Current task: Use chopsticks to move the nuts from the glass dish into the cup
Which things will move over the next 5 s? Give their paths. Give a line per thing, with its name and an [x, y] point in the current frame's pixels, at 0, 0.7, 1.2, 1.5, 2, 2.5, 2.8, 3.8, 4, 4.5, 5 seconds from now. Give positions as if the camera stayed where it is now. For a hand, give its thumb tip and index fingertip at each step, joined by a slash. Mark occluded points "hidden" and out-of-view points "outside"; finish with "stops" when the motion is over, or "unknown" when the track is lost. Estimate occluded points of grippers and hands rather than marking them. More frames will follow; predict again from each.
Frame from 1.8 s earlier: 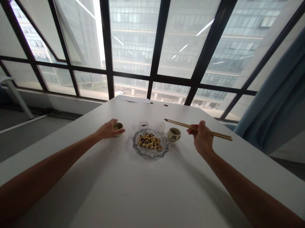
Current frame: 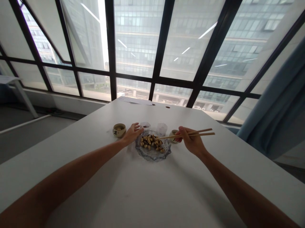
pair of wooden chopsticks: [186, 135] [182, 138] [183, 134] [182, 134] [195, 129] [212, 124] [210, 126] [206, 127] [193, 131] [187, 137] [183, 135]
small translucent plastic cup: [162, 129] [162, 129] [162, 129] [162, 129] [162, 129] [162, 129] [162, 129] [167, 126] [168, 127] [163, 128] [162, 128]
left hand: [143, 128]/[139, 123] [143, 131]/[141, 126] [143, 131]/[141, 127] [142, 131]/[141, 127] [143, 127]/[140, 121] [177, 144]/[175, 133] [174, 146]/[176, 134] [163, 131]/[170, 117] [165, 132]/[169, 117] [162, 130]/[161, 119] [133, 126]/[132, 123]
right hand: [179, 127]/[175, 135] [171, 133]/[173, 142] [180, 125]/[177, 134] [178, 126]/[176, 135] [188, 120]/[186, 129] [205, 115]/[201, 126] [201, 118]/[200, 128] [200, 117]/[194, 126] [186, 124]/[184, 131] [183, 124]/[179, 137] [176, 128]/[175, 136]

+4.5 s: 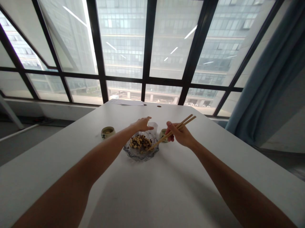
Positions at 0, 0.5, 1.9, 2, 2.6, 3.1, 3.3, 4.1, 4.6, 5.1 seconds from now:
pair of wooden chopsticks: [172, 133] [170, 132] [163, 141] [163, 140] [166, 139] [168, 139] [167, 139] [165, 151] [167, 140] [170, 137]
left hand: [153, 129]/[152, 118] [123, 128]/[122, 124] [119, 130]/[113, 123] [119, 131]/[114, 123] [119, 131]/[113, 124] [121, 135]/[115, 127] [121, 135]/[115, 127] [121, 139]/[117, 127] [118, 133]/[111, 126] [137, 130]/[134, 120]
right hand: [166, 121]/[166, 134] [162, 126]/[163, 134] [156, 136]/[157, 143] [155, 137]/[157, 143] [159, 133]/[160, 140] [164, 133]/[163, 139] [165, 133]/[164, 139] [154, 144]/[154, 148] [162, 134]/[161, 141] [165, 130]/[164, 136]

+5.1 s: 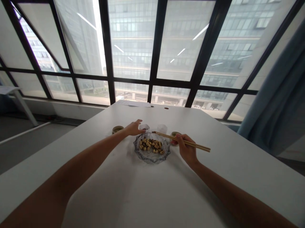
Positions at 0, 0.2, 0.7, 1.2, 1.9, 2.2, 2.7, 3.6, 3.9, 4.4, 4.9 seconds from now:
pair of wooden chopsticks: [182, 141] [184, 139] [168, 124] [174, 135] [180, 136] stops
left hand: [146, 132]/[142, 121] [145, 131]/[145, 119] [147, 130]/[146, 118] [146, 135]/[141, 126] [142, 137]/[142, 132] [142, 136]/[142, 135] [142, 136]/[143, 137] stops
right hand: [176, 134]/[175, 140] [178, 132]/[176, 137] [164, 118]/[162, 125] [165, 131]/[168, 141] [171, 129]/[172, 139] [169, 131]/[174, 141] stops

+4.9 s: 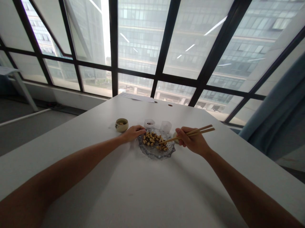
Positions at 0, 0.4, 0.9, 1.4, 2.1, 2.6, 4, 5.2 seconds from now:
pair of wooden chopsticks: [187, 136] [193, 129] [196, 127] [210, 124] [206, 127] [205, 127] [186, 130] [217, 134]
beige ceramic cup: [122, 125] [122, 125] [122, 124] [123, 123] [123, 123] [123, 123] [127, 127] [131, 125]
left hand: [146, 131]/[145, 132] [136, 121]/[136, 115] [125, 127]/[121, 120] [166, 126]/[163, 115] [167, 130]/[173, 114] [153, 127]/[152, 118] [131, 134]/[131, 119] [180, 145]/[181, 131]
right hand: [176, 129]/[179, 141] [187, 119]/[183, 130] [192, 117]/[187, 128] [207, 112]/[200, 123] [201, 117]/[195, 127] [199, 118]/[193, 127] [178, 120]/[174, 130] [209, 127]/[207, 138]

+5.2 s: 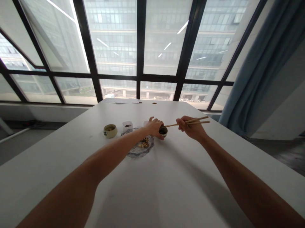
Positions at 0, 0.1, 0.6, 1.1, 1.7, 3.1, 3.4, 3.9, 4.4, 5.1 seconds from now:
pair of wooden chopsticks: [186, 123] [188, 122] [175, 127] [159, 128] [160, 133] [158, 132] [156, 138] [159, 134] [157, 133] [158, 132]
beige ceramic cup: [163, 132] [162, 131] [154, 130] stops
left hand: [163, 139]/[163, 126] [164, 138]/[162, 126] [142, 125]/[141, 118] [116, 127]/[115, 122] [117, 128]/[112, 122] [121, 134]/[116, 123] [121, 133]/[115, 124] [121, 135]/[117, 123] [121, 135]/[117, 124] [119, 130]/[113, 123]
right hand: [177, 118]/[180, 127] [179, 116]/[181, 125] [167, 117]/[167, 130] [148, 123]/[152, 132] [151, 128]/[153, 137] [151, 127]/[153, 135] [146, 135]/[151, 141] [153, 128]/[153, 135] [152, 127]/[152, 134] [157, 124]/[155, 131]

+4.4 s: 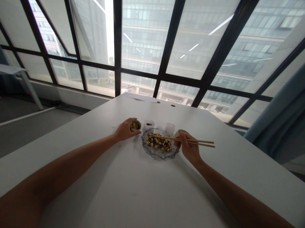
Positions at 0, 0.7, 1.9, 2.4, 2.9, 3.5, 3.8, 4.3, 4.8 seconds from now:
pair of wooden chopsticks: [184, 140] [185, 138] [187, 130] [193, 130] [188, 142] [185, 140] [188, 140] [187, 141] [182, 142]
small translucent plastic cup: [149, 125] [149, 125] [157, 120] [152, 122] stops
left hand: [140, 132]/[138, 120] [138, 126]/[133, 118] [155, 124]/[158, 115] [153, 125]/[153, 115] [142, 122]/[139, 118] [137, 123]/[134, 119] stops
right hand: [181, 132]/[176, 139] [186, 130]/[179, 137] [180, 122]/[177, 129] [181, 124]/[182, 131] [180, 135]/[182, 145] [178, 135]/[179, 143] [184, 132]/[184, 144] [183, 132]/[183, 144] [176, 137]/[180, 146]

